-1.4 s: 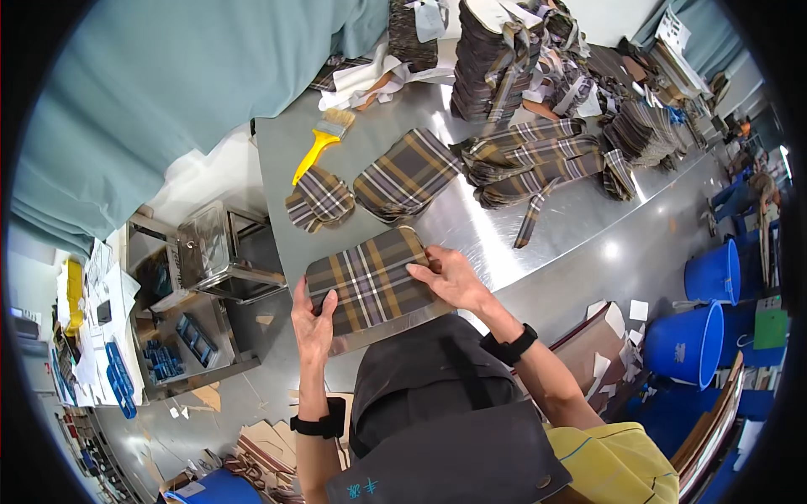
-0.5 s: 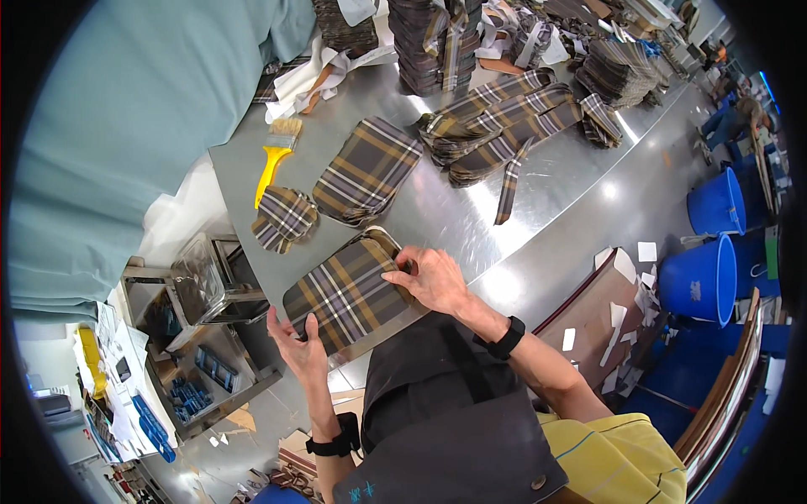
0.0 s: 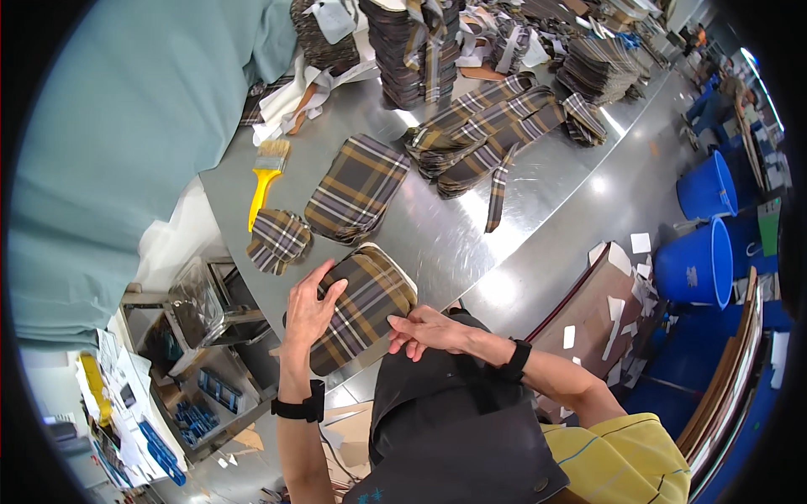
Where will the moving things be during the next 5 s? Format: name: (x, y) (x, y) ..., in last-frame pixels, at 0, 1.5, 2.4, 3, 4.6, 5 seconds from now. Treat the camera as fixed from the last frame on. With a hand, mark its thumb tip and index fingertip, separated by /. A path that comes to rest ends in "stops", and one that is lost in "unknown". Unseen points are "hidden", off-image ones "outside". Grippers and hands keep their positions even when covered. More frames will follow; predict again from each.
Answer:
layered plaid fabric sheet: hidden (697, 477) (697, 477) (697, 477) outside outside
left hand: (346, 281)/(329, 261) (678, 316)/(683, 303) (737, 359)/(737, 356) (721, 388)/(723, 377) outside outside

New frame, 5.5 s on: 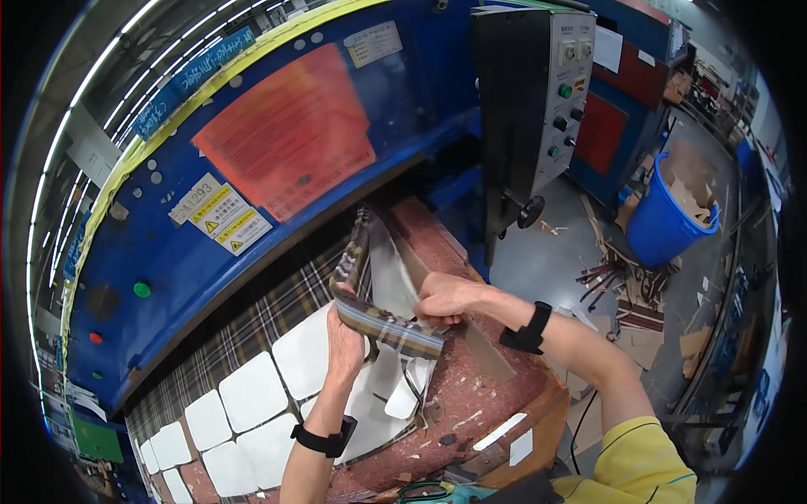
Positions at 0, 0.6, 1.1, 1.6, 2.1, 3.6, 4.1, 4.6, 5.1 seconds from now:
layered plaid fabric sheet: (271, 318) (251, 331) (251, 331) (251, 331) (251, 331) (251, 331) (251, 331) (251, 331) (297, 298)
white rounded rectangular piece: (305, 353) (305, 353) (305, 353) (305, 353) (305, 353) (338, 361) (378, 413) (482, 245) (568, 244)
left hand: (348, 294)/(359, 306) (352, 372)/(340, 345) (345, 367)/(337, 356) (333, 364)/(328, 338) (331, 375)/(326, 348) (325, 387)/(331, 362) (371, 433)/(377, 414) (403, 364)/(377, 325) (450, 310)/(424, 267)
right hand: (414, 312)/(430, 319) (478, 281)/(484, 287) (376, 316)/(383, 312) (377, 305)/(382, 302) (372, 308)/(377, 308) (369, 308)/(378, 309) (351, 368)/(378, 367) (518, 193)/(515, 192) (597, 211)/(590, 210)

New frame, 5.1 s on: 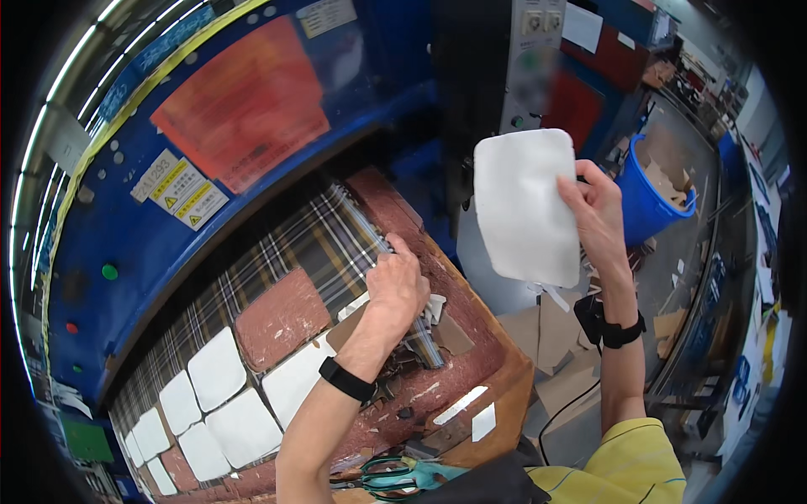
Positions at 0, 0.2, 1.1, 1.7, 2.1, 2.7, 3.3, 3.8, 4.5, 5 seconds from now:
layered plaid fabric sheet: (258, 267) (261, 261) (247, 264) (220, 292) (207, 307) (254, 263) (262, 258) (211, 302) (238, 272) (235, 274)
white rounded rectangular piece: (527, 207) (515, 209) (433, 182) (358, 235) (394, 234) (441, 179) (488, 189) (410, 222) hidden hidden
left hand: (411, 278)/(385, 234) (393, 278)/(378, 237) (384, 281)/(367, 240) (300, 284)/(276, 250) (274, 276)/(250, 244) (417, 279)/(350, 235) (390, 264)/(356, 218) (296, 261)/(293, 244) (312, 296)/(292, 271) (322, 307)/(309, 276)
right hand: (562, 177)/(555, 176) (539, 182)/(533, 183) (452, 152)/(450, 152) (373, 195)/(376, 194) (400, 198)/(403, 197) (451, 160)/(457, 151) (500, 169)/(503, 170) (421, 196)/(416, 195) (383, 241)/(382, 241) (403, 241)/(394, 246)

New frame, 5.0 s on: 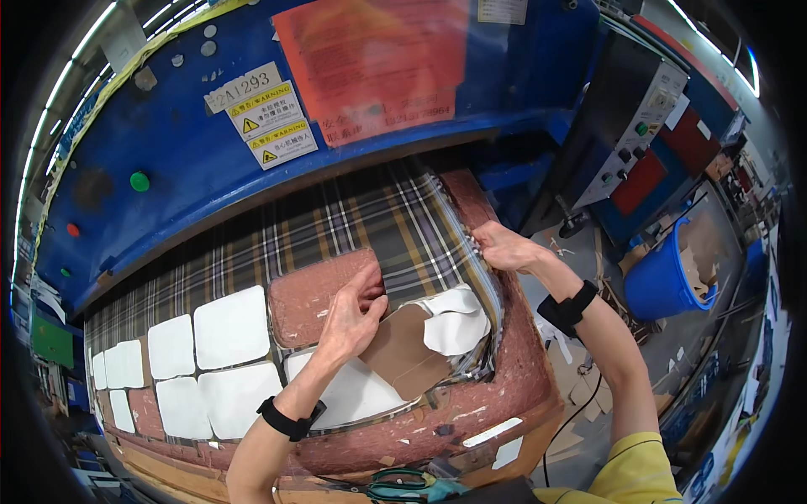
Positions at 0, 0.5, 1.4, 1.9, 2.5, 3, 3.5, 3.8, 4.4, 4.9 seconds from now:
blue metal cutting die: hidden hidden hidden (87, 123) (87, 123) (87, 123) (96, 116) (94, 110) (145, 228) (424, 243)
brown cardboard scrap: (403, 350) (403, 350) (421, 365) stops
left hand: (380, 299)/(372, 261) (393, 292)/(370, 258) (411, 327)/(380, 279) (409, 309)/(406, 287) (419, 303)/(417, 281) (302, 392)/(303, 350) (167, 443)/(160, 415) (148, 436)/(143, 412) (172, 438)/(163, 398) (359, 329)/(327, 269)
right hand: (476, 255)/(464, 257) (463, 256)/(450, 243) (484, 305)/(495, 273) (459, 230)/(455, 205) outside (116, 119)/(132, 74) (81, 146)/(84, 118) (89, 135)/(92, 116) (201, 313)/(167, 302) (471, 302)/(473, 290)

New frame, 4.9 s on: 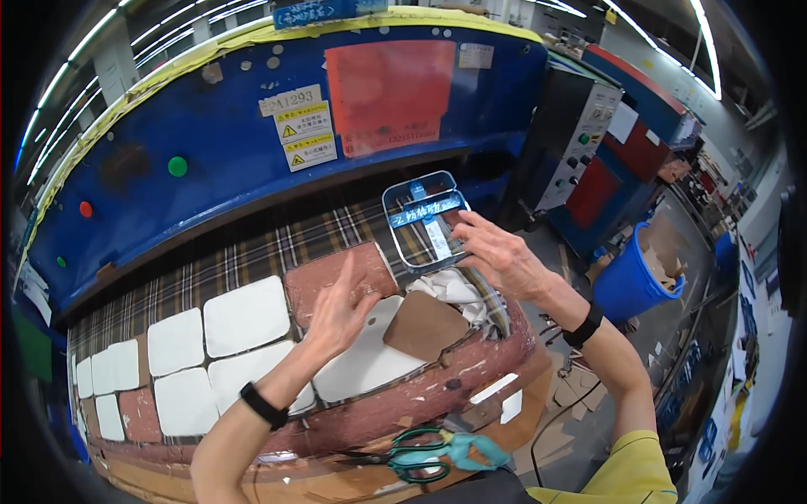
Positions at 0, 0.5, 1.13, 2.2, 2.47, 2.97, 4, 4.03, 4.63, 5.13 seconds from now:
blue metal cutting die: (427, 222) (406, 242) (414, 244) (412, 244) (413, 244) (411, 248) (408, 246) (407, 247) (409, 193) (411, 248)
left hand: (375, 299)/(345, 252) (405, 289)/(359, 243) (411, 294)/(370, 245) (407, 302)/(383, 249) (406, 303)/(376, 246) (408, 309)/(364, 254) (410, 298)/(366, 244) stops
right hand: (465, 263)/(467, 252) (440, 268)/(439, 257) (443, 241)/(448, 240) (453, 230)/(444, 237) (454, 234)/(447, 237) (447, 251)/(444, 237) (430, 264)/(425, 258) (429, 264)/(425, 258) (414, 183)/(428, 178) (405, 230)/(424, 230)

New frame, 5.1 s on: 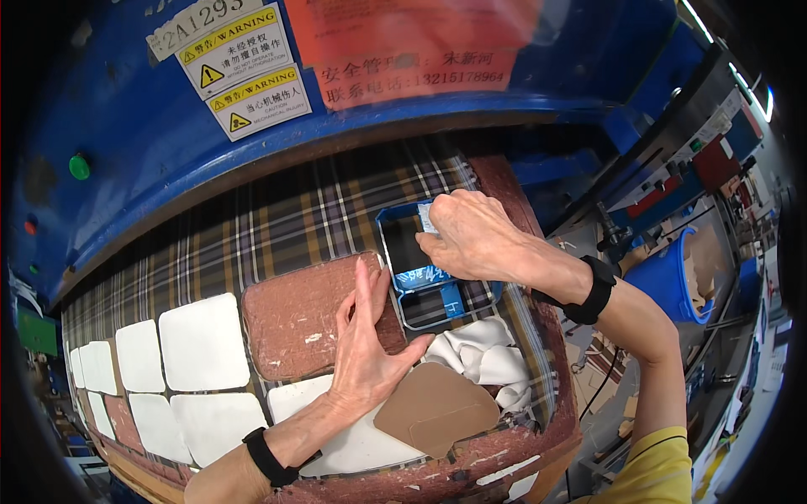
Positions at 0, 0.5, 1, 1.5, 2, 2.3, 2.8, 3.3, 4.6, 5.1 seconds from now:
blue metal cutting die: (435, 265) (438, 266) (437, 266) (435, 267) (436, 268) (434, 270) (433, 275) (427, 283) stops
left hand: (427, 343)/(357, 260) (426, 345)/(356, 263) (416, 345)/(356, 264) (417, 346)/(350, 269) (410, 349)/(352, 265) (410, 355)/(390, 279) (420, 366)/(402, 296) (391, 356)/(370, 306) (401, 365)/(392, 292) (398, 363)/(389, 291)
right hand: (430, 237)/(460, 237) (461, 201)/(486, 214) (496, 282)/(499, 274) (493, 284)/(500, 278) (495, 285)/(491, 272) (497, 289)/(491, 264) (502, 305)/(497, 256) (505, 313)/(498, 259) (491, 312)/(489, 257) (489, 315)/(486, 262)

